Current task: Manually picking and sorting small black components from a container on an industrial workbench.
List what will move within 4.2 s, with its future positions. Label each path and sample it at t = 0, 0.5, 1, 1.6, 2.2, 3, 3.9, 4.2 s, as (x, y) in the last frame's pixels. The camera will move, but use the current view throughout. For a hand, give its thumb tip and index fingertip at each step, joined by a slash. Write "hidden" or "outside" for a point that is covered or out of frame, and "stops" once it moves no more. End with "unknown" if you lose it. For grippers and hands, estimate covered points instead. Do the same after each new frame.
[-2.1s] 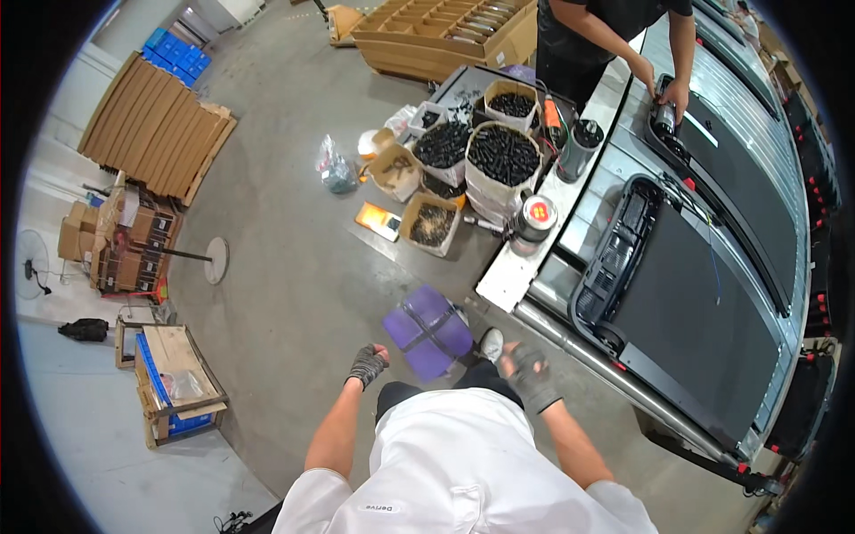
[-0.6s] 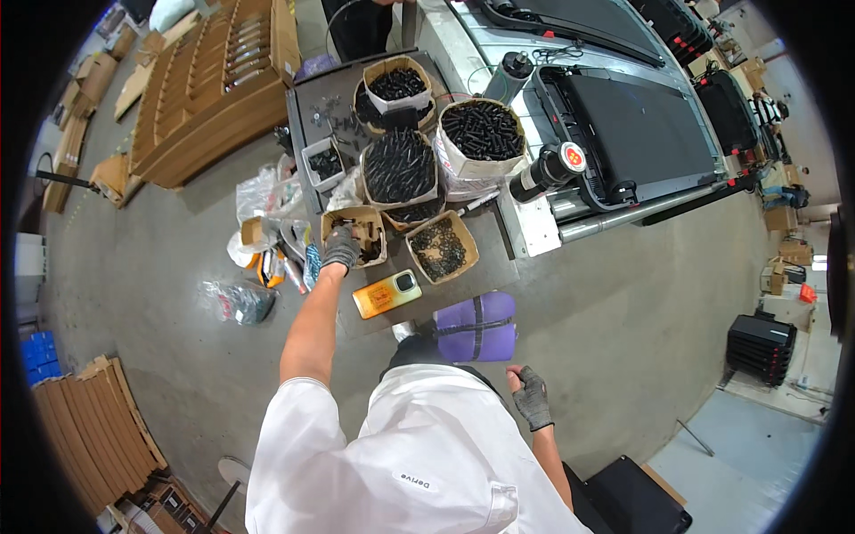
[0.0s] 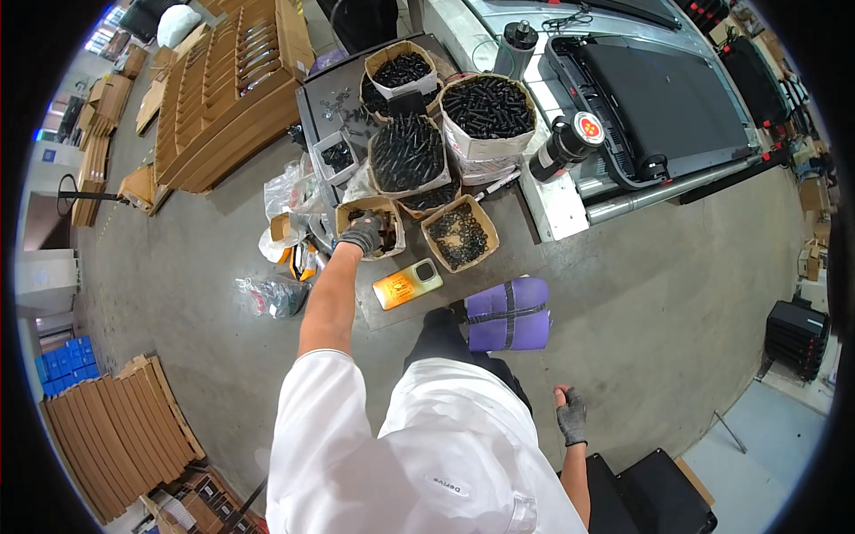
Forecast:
handful of small black washers: hidden hidden hidden (467, 229) (463, 232) (455, 239) stops
left hand: (375, 236)/(379, 225) (371, 238)/(371, 232) (381, 241)/(383, 229) (379, 229)/(380, 226) (383, 243)/(381, 229) (381, 249)/(388, 239) (396, 219)/(391, 217) (381, 222)/(379, 219)
right hand: (558, 390)/(558, 387) (460, 252)/(459, 233) (442, 241)/(445, 218) (468, 235)/(463, 216) (457, 250)/(452, 241) (466, 230)/(449, 222) (466, 232)/(461, 227) (467, 231)/(461, 225)

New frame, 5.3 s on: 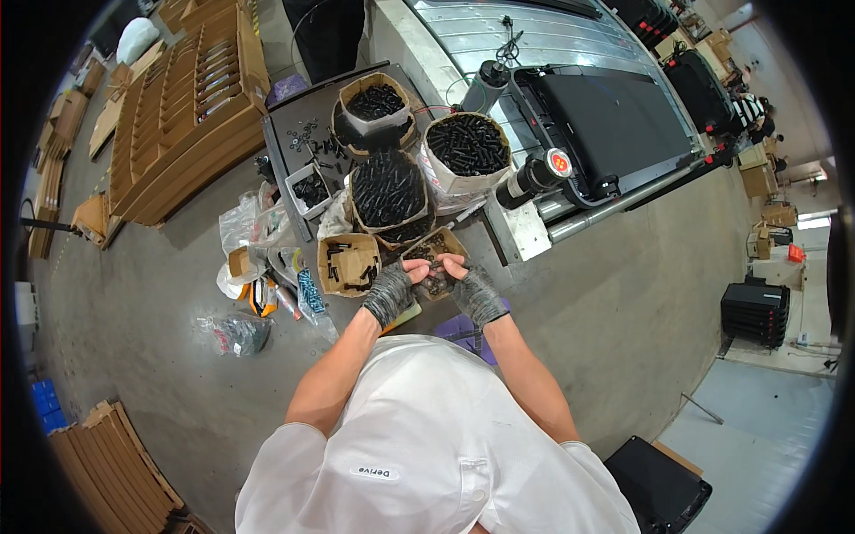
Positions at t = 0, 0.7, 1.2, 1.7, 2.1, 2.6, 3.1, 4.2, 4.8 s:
handful of black bolts: (415, 278) (416, 272) (420, 271) (415, 268) (418, 270) (420, 270) (426, 270) (432, 271) (436, 274)
left hand: (425, 268)/(428, 263) (420, 260)/(423, 254) (426, 258)/(428, 253) (412, 254)/(416, 250) (417, 259)/(419, 253) (425, 260)/(427, 254) (429, 260)/(430, 256) (433, 262)/(437, 258) (438, 267)/(438, 263)
right hand: (447, 261)/(440, 257) (460, 263)/(452, 254) (446, 264)/(439, 257) (462, 275)/(449, 254) (458, 268)/(449, 261) (455, 262)/(447, 264) (452, 255)/(451, 255) (455, 246)/(447, 250) (452, 252)/(451, 253)

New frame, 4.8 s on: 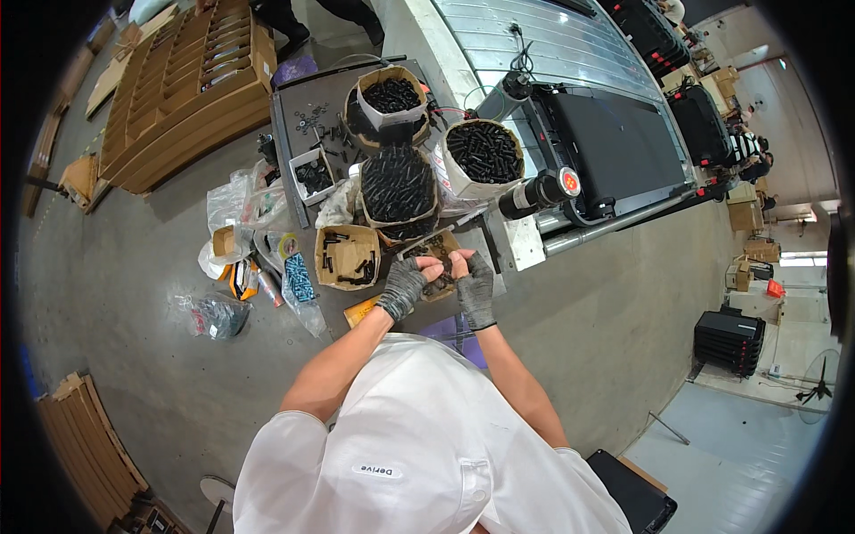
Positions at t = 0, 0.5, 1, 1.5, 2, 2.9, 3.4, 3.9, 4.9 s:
handful of black bolts: (434, 275) (432, 272) (429, 271) (428, 268) (425, 266) (405, 259) (397, 262) (391, 206) hidden
left hand: (438, 268)/(437, 264) (435, 264)/(438, 261) (435, 264)/(440, 255) (434, 270)/(437, 262) (432, 276)/(434, 256) (419, 265)/(407, 250) (408, 264)/(408, 258) (394, 211)/(391, 204) (388, 188)/(378, 187)
right hand: (453, 255)/(452, 255) (446, 258)/(444, 253) (442, 263)/(436, 256) (443, 263)/(441, 258) (445, 264)/(443, 258) (420, 269)/(408, 259) (411, 269)/(402, 261) (405, 283)/(396, 275) (415, 285)/(405, 276)

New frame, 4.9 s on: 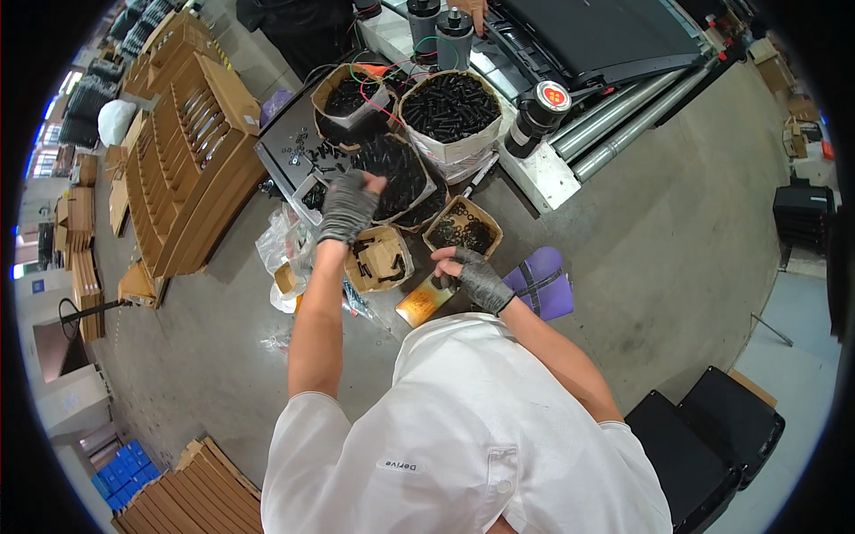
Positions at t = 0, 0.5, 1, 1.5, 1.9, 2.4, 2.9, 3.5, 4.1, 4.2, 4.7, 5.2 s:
handful of small black washers: hidden (483, 248) (488, 250) (468, 258) (467, 261) (463, 263) (466, 256) (477, 249) stops
handful of black bolts: hidden hidden hidden hidden hidden (400, 263) (442, 257) (443, 250) (449, 247) (452, 246) (440, 255) (441, 255)
left hand: (380, 184)/(373, 186) (396, 267)/(388, 260) (402, 260)/(396, 259) (390, 262)/(386, 260) (394, 254)/(389, 247) (398, 249)/(403, 253) (449, 260)/(451, 250) (446, 255)/(449, 238) (449, 242)/(450, 234) (453, 240)/(457, 234) (441, 243)/(445, 243) (444, 247)/(448, 244)
right hand: (445, 265)/(436, 259) (488, 247)/(477, 229) (494, 246)/(483, 232) (481, 244)/(458, 238) (473, 253)/(458, 241) (464, 251)/(460, 248) (466, 242)/(462, 239) (473, 238)/(470, 235) (476, 242)/(476, 242) (473, 243)/(472, 243) (491, 239)/(476, 231) (478, 242)/(472, 234)

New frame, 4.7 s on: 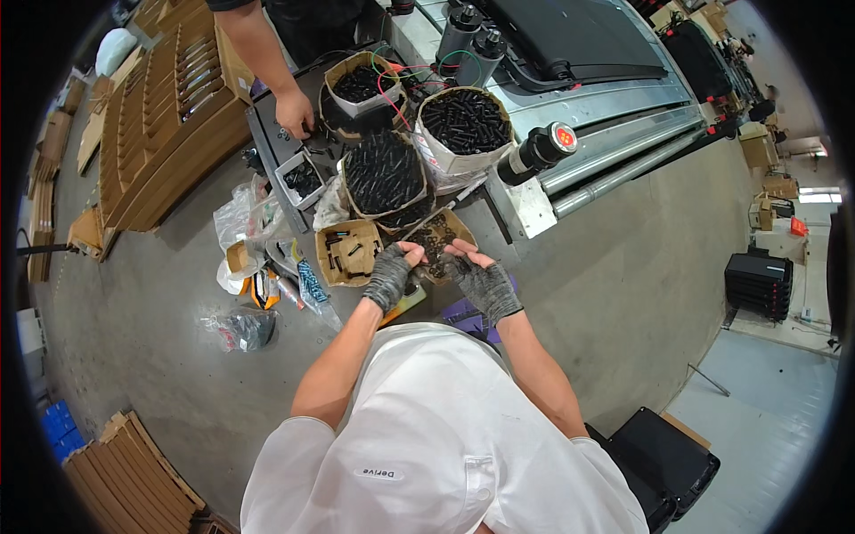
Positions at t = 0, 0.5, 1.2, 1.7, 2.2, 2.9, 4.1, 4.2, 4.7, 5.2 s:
right hand: (472, 254)/(458, 244) (459, 256)/(453, 247) (450, 254)/(444, 249) (482, 244)/(473, 249) (461, 266)/(447, 255) (461, 256)/(449, 247) (452, 251)/(447, 247) (452, 251)/(449, 246) (447, 256)/(442, 248) (467, 254)/(456, 243)

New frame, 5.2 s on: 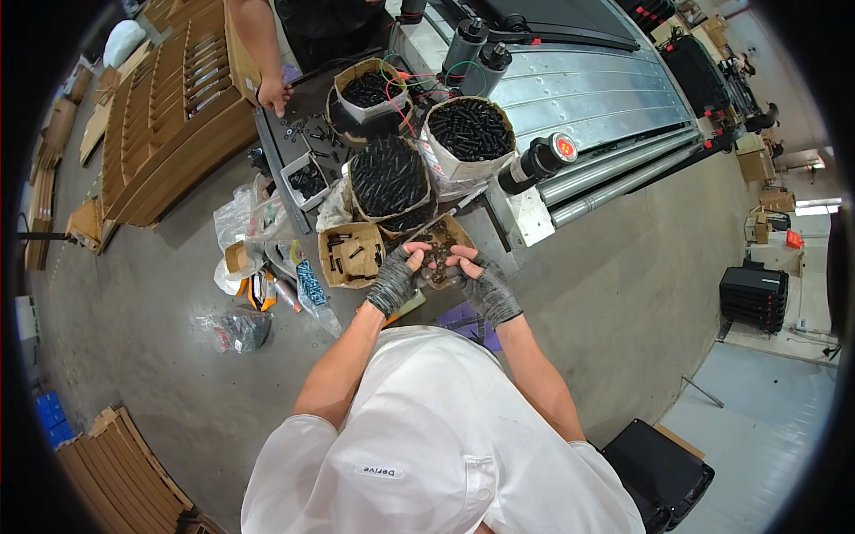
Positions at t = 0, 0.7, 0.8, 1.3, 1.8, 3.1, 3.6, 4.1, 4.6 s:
handful of black bolts: (419, 263) (430, 257) (433, 257) (433, 257) (427, 265) (415, 268) (402, 224) (387, 158) (386, 153)
left hand: (422, 252)/(429, 251) (428, 250)/(432, 247) (430, 250)/(433, 247) (431, 250)/(433, 246) (434, 271)/(438, 258) (424, 271)/(424, 261) (416, 226)/(410, 221) (398, 162)/(389, 158) (391, 159)/(385, 152)
right hand: (467, 258)/(455, 247) (448, 255)/(447, 254) (451, 254)/(448, 254) (446, 251)/(447, 249) (443, 265)/(445, 258) (434, 259)/(419, 271) (421, 240)/(418, 229) (436, 269)/(431, 265) (440, 271)/(435, 268)

